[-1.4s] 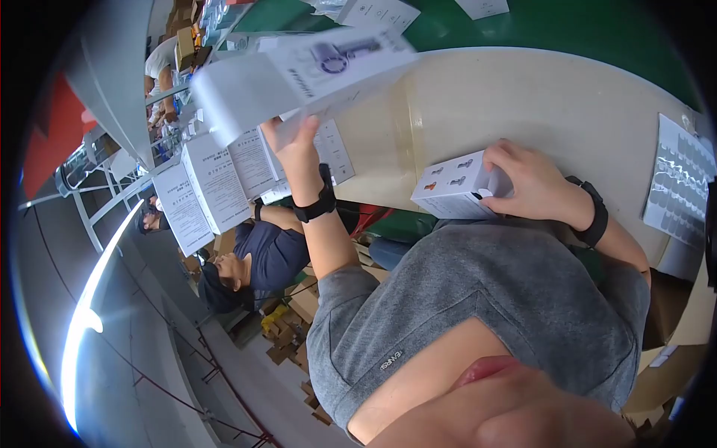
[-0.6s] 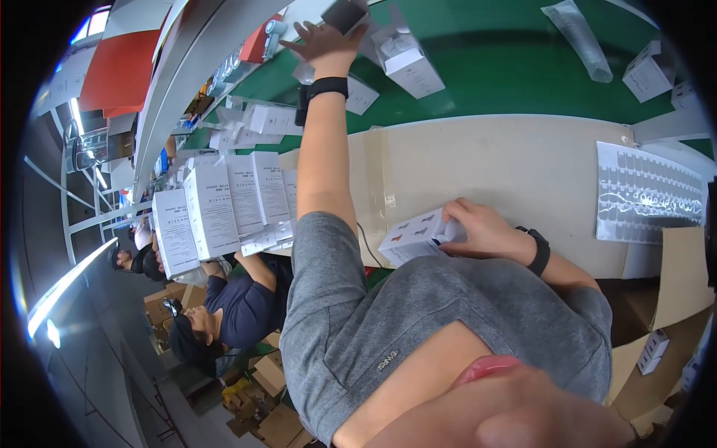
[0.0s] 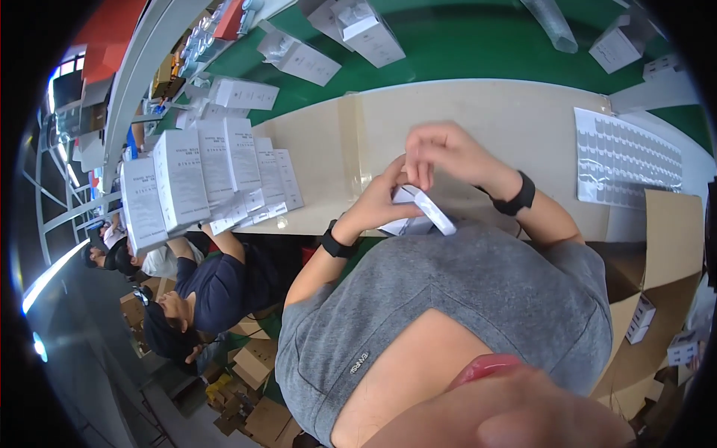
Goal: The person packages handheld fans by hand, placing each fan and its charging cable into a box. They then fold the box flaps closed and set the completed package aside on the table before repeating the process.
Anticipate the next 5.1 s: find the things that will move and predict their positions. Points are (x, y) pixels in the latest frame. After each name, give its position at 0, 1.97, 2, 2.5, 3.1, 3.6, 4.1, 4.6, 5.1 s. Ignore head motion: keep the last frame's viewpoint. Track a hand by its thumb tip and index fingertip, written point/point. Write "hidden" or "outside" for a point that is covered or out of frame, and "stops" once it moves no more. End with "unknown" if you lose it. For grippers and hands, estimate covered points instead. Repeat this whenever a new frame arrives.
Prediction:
white fan box: (414, 211) (368, 242) (371, 241) (379, 235) (396, 198) (343, 64) (423, 59) (357, 111) (357, 111)
left hand: (424, 213)/(420, 160) (348, 266)/(347, 258) (353, 268)/(352, 260) (381, 282)/(365, 246) (380, 244)/(363, 208) (246, 207)/(226, 202) (257, 75)/(244, 59) (214, 128)/(204, 121) (225, 163)/(218, 140)
right hand: (416, 167)/(407, 160) (376, 268)/(365, 263) (380, 269)/(370, 265) (440, 269)/(432, 262) (424, 252)/(409, 173) (317, 96)/(348, 33) (404, 76)/(452, 32) (396, 129)/(423, 92) (380, 179)/(391, 146)

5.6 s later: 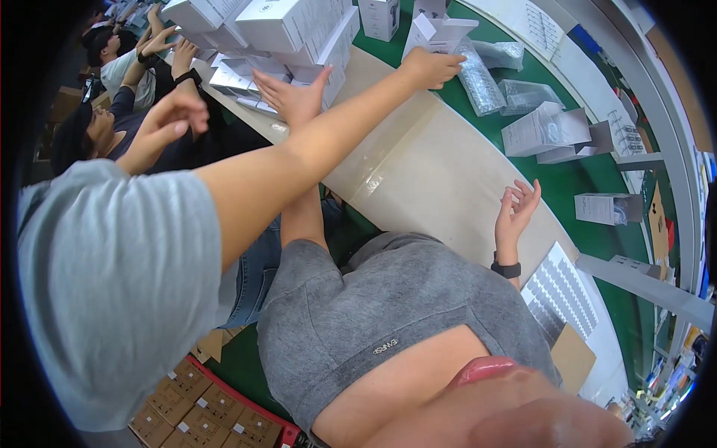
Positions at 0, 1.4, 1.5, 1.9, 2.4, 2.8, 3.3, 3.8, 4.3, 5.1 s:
white fan box: hidden (493, 235) (496, 239) (505, 243) (533, 250) (566, 277) (559, 244) (526, 210) (521, 213) (507, 222)
left hand: (434, 56)/(461, 59) (508, 236)/(532, 200) (510, 240)/(533, 206) (521, 242)/(539, 215) (540, 248)/(553, 221) (568, 271)/(576, 249) (545, 241)/(569, 208) (514, 219)/(527, 185) (511, 221)/(528, 174) (497, 207)/(494, 199)
right hand: (510, 191)/(537, 180) (524, 257)/(525, 223) (525, 262)/(525, 229) (532, 261)/(531, 229) (552, 264)/(551, 236) (575, 295)/(584, 280) (568, 266)/(595, 243) (560, 199)/(550, 205) (514, 241)/(519, 223) (507, 262)/(513, 254)

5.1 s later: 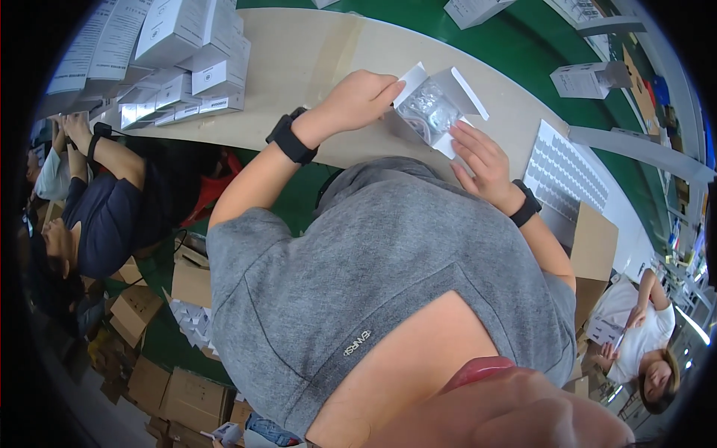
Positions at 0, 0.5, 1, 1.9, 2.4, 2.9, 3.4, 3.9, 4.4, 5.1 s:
white fan box: (432, 110) (453, 96) (460, 103) (455, 124) (445, 110) (423, 71) (469, 106) (435, 109) (426, 145) outside
light blue handheld fan in bubble wrap: (428, 110) (428, 110) (460, 100) (460, 126) (428, 105) (403, 86) (455, 88) (457, 79) (593, 72) outside
left hand: (407, 99)/(404, 92) (447, 125)/(453, 110) (450, 144)/(449, 137) (430, 139)/(430, 122) (417, 131)/(425, 101) (414, 113)/(411, 63) (479, 97)/(474, 49) (433, 93)/(433, 62) (439, 149)/(431, 123) outside
right hand: (459, 157)/(459, 145) (469, 97)/(468, 88) (459, 117)/(483, 113) (465, 125)/(461, 137) (483, 124)/(486, 134) (469, 95)/(482, 65) (455, 128)/(450, 95) (458, 104)/(459, 81) (683, 174)/(670, 109) outside

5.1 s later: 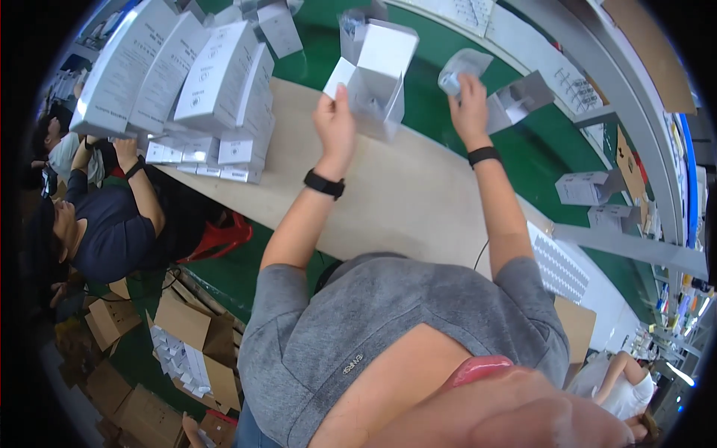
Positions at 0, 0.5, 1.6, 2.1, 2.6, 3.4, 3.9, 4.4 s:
white fan box: (375, 92) (402, 45) (349, 63) stops
light blue handheld fan in bubble wrap: (462, 71) (395, 78) stops
white fan box: (218, 76) (218, 76) (223, 146) (403, 226) (440, 240) (422, 204) (417, 249) (431, 237)
left hand: (350, 87)/(354, 83) (381, 38)/(360, 27) (191, 232)/(125, 225) (330, 228)/(288, 183) (310, 175)/(281, 156) (427, 239)/(414, 171) (434, 284)/(449, 218) (465, 273)/(474, 216)
right hand: (454, 92)/(463, 77) (446, 179)/(445, 164) (405, 274)/(400, 265) (384, 260)/(411, 193) (421, 249)/(450, 202) (444, 222)/(451, 182) (470, 273)/(462, 241) (494, 273)/(493, 253)

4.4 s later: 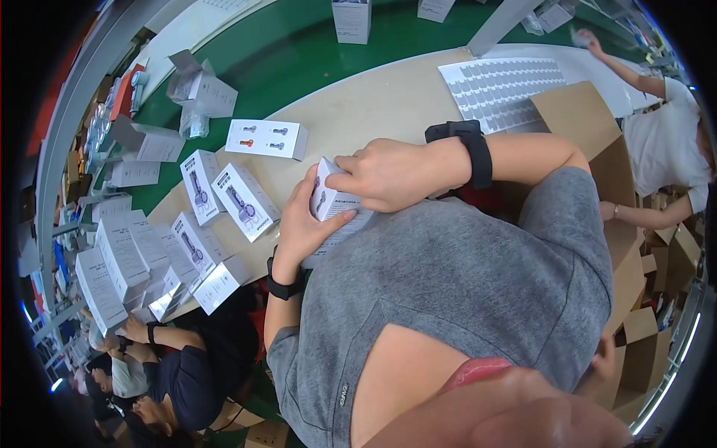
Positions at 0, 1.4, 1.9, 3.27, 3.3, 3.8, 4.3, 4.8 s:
white fan box: (338, 202) (323, 163) (309, 170) (333, 175) (335, 173) (334, 193) (310, 226) (293, 234)
left hand: (355, 216)/(320, 164) (311, 177)/(270, 165) (314, 201)/(267, 183) (319, 239)/(314, 236) (321, 237)/(316, 234) (305, 225)/(297, 219) (301, 261)/(288, 259) (289, 279)/(264, 274)
right hand: (370, 194)/(345, 181) (325, 180)/(312, 170) (320, 194)/(303, 175) (324, 207)/(323, 197) (323, 201)/(323, 191) (319, 216)/(327, 221) (305, 261)/(311, 264) (296, 258)/(299, 254)

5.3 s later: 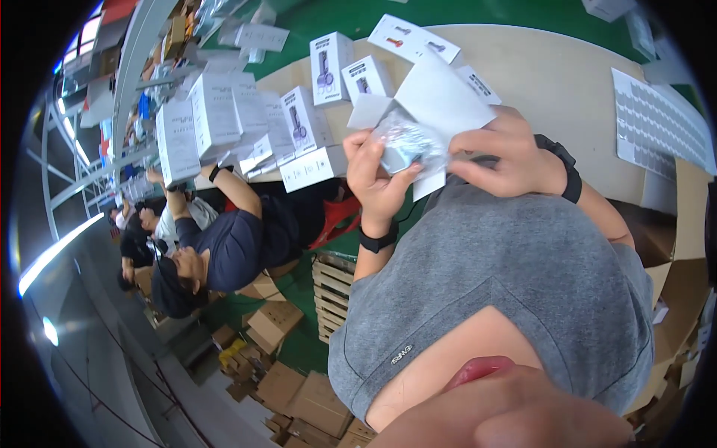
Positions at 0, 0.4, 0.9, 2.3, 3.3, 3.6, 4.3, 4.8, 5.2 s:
white fan box: (426, 123) (535, 21) hidden hidden hidden hidden hidden hidden hidden
white fan box: (412, 41) (412, 41) (412, 41) (471, 101) (503, 82) (475, 74) (457, 78) (456, 80) (446, 83)
left hand: (423, 165)/(397, 137) (528, 22)/outside (493, 62)/(471, 13) (474, 149)/(496, 79) (572, 145)/(601, 107) (488, 94)/(494, 45) (432, 74)/(418, 44) (432, 90)/(430, 48) (403, 77)/(404, 49)
right hand: (460, 168)/(465, 151) (546, 80)/(538, 20) unknown

